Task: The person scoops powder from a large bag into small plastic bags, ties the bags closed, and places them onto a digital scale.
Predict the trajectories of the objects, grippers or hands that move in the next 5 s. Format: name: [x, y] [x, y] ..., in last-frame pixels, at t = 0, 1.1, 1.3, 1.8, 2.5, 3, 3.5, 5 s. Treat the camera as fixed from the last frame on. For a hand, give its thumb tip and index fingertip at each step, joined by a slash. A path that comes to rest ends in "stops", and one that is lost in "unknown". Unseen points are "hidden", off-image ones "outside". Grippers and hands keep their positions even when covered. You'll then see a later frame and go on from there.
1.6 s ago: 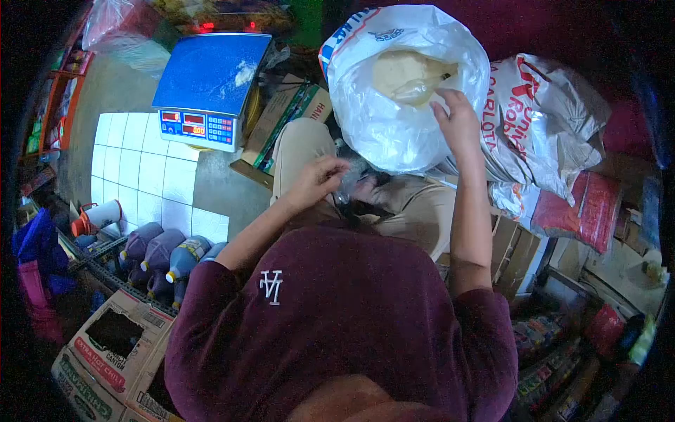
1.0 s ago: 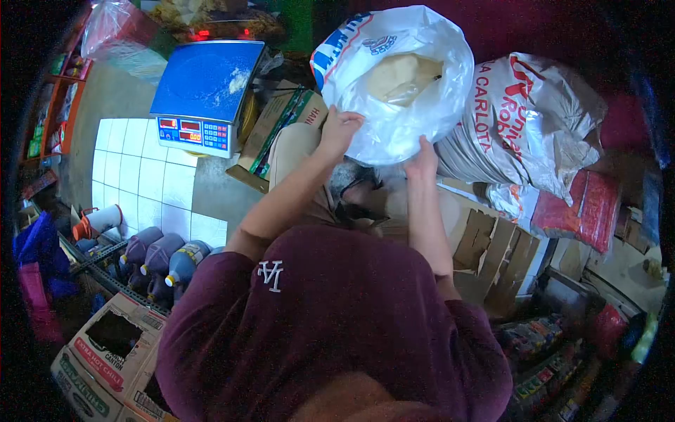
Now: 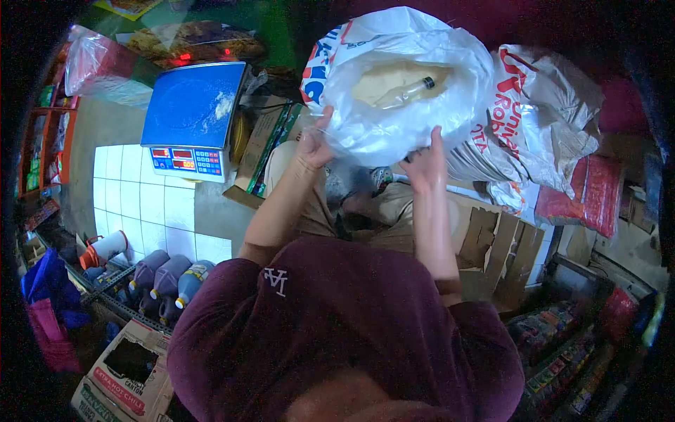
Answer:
large white sack of powder: [397, 87] [393, 91] [392, 89] [391, 89] [393, 86] [396, 80] [380, 78] [395, 85]
left hand: [324, 111]/[344, 106] [347, 107]/[350, 107] [325, 83]/[332, 81] [337, 107]/[340, 103] [320, 94]/[324, 90] [309, 70]/[318, 66] [294, 70]/[298, 69] [328, 178]/[334, 172]
right hand: [442, 128]/[424, 125] [445, 140]/[430, 125] [447, 146]/[441, 142] [385, 40]/[383, 36] [417, 28]/[413, 4] [370, 47]/[356, 16] outside [402, 95]/[398, 85]

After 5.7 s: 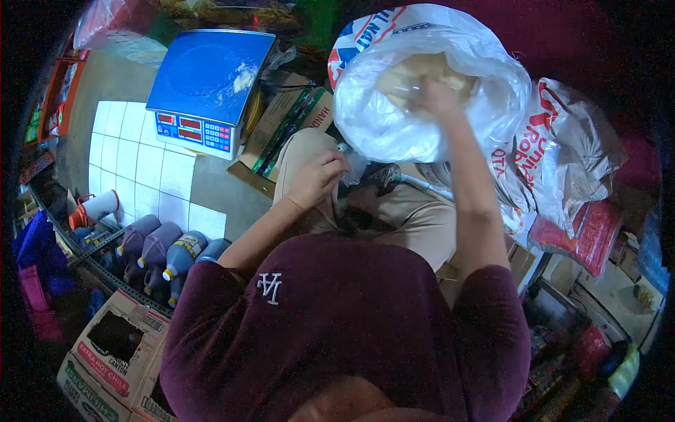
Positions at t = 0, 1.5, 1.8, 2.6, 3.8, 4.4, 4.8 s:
cut plastic bottle scoop with black cap: [417, 101] [475, 101] [464, 99] [454, 98] [491, 87] [516, 93] [453, 94]
small narrow clear plastic bag: [353, 167] [427, 98] [415, 95] [420, 97] [436, 96] [431, 90] [398, 76]
left hand: [340, 172]/[344, 170] [440, 70]/[448, 61] [418, 71]/[417, 68] [417, 84]/[431, 66] [442, 82]/[457, 54] [448, 74]/[457, 48] [398, 49]/[408, 42]
right hand: [423, 100]/[424, 82] [480, 122]/[491, 96] [469, 120]/[479, 96] [457, 113]/[465, 92] [481, 82]/[472, 65] [513, 89]/[511, 56] [455, 91]/[450, 85]

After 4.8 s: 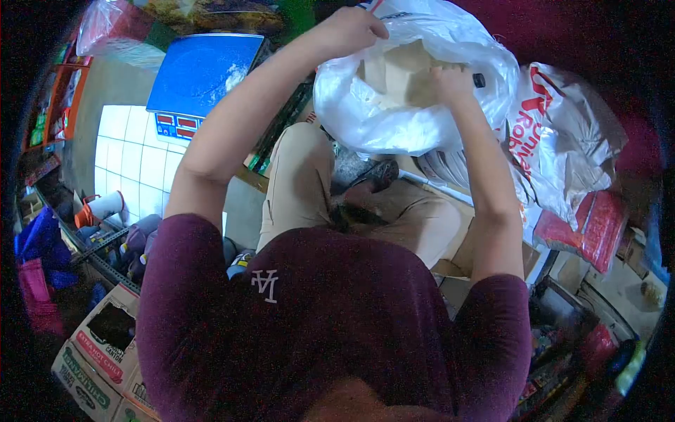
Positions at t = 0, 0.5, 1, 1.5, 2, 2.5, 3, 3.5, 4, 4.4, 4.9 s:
cut plastic bottle scoop with black cap: [439, 81] [408, 78] [451, 48] [459, 62] [462, 38] [451, 70] [411, 76] [452, 44] [464, 27] [468, 67] [425, 87]
small narrow clear plastic bag: [378, 65] [372, 56] [389, 64] [408, 72] [410, 72] [386, 61] [374, 57] [387, 63] [395, 66] [389, 65] [332, 28]
left hand: [374, 39]/[385, 32] [372, 24]/[385, 13] [391, 44]/[403, 33] [414, 51]/[421, 36] [415, 48]/[424, 36] [401, 29]/[407, 18] [380, 30]/[392, 15] [393, 44]/[401, 30] [407, 43]/[412, 33] [405, 42]/[411, 32] outside
right hand: [440, 78]/[436, 73] [407, 89]/[412, 69] [462, 70]/[469, 42] [456, 67]/[454, 50] [453, 42]/[442, 30] [449, 83]/[441, 66] [409, 81]/[411, 65] [472, 56]/[469, 33] [449, 59]/[442, 32] [470, 84]/[460, 65] [446, 124]/[466, 93]

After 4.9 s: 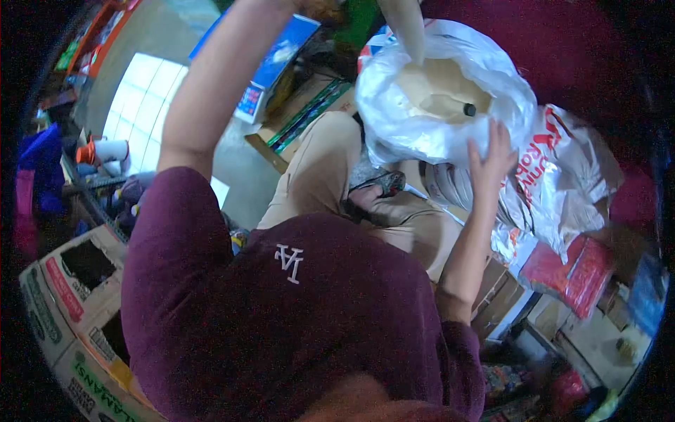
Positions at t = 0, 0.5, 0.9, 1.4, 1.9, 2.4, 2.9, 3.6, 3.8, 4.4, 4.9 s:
large white sack of powder: [445, 97] [445, 97] [445, 97] [445, 97] [445, 97] [444, 98] [448, 101] [451, 97] [450, 95] [427, 97] [437, 101]
small narrow clear plastic bag: [405, 25] [283, 24] [238, 34] [254, 40] stops

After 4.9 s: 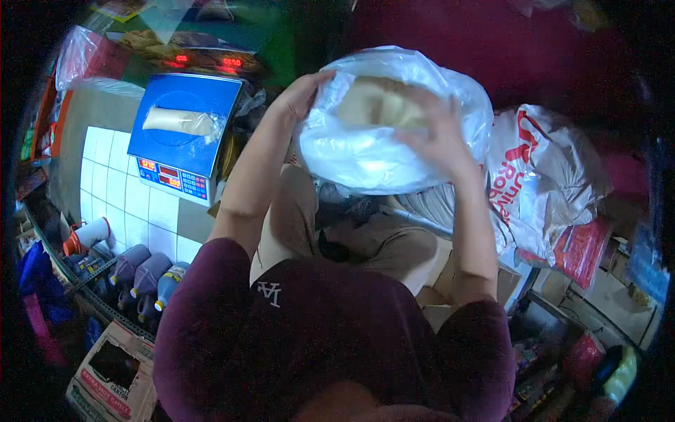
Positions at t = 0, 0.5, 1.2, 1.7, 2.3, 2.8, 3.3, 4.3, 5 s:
large white sack of powder: [394, 120] [386, 137] [385, 131] [385, 130] [387, 123] [388, 133] stops
left hand: [333, 73]/[343, 80] [314, 69]/[314, 70] [386, 155]/[398, 139] [394, 64]/[398, 52] [398, 18]/[404, 18] [401, 136]/[412, 137] [240, 188]/[243, 180] [255, 281]/[252, 273] [255, 259]/[253, 251]
right hand: [405, 126]/[412, 89] [423, 221]/[431, 204] [437, 153]/[460, 157] [457, 151]/[456, 144] [450, 169]/[447, 160] [468, 202]/[490, 187] [462, 270]/[472, 259] [402, 307]/[408, 305] [403, 299]/[409, 297]

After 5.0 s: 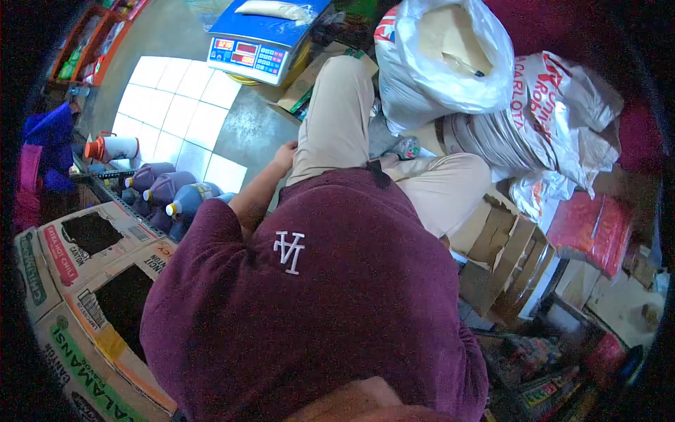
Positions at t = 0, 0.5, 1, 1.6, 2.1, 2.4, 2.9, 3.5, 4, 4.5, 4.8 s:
cut plastic bottle scoop with black cap: [463, 66] [463, 66] [463, 66] [449, 57] [445, 48] [460, 42] [342, 7] [324, 15] [316, 6] [308, 2] [313, 5]
left hand: [305, 148]/[303, 146] [307, 82]/[307, 78] [383, 20]/[381, 10] [385, 22]/[386, 13] [378, 22]/[380, 14] [374, 22]/[376, 15] [350, 51]/[352, 42] stops
right hand: [449, 235]/[454, 237] [465, 220]/[470, 219] [484, 61]/[485, 51] [453, 64]/[462, 57] [437, 47]/[453, 40] [453, 45]/[465, 41] [343, 12]/[351, 2] [327, 17]/[327, 6] [319, 3]/outside outside outside

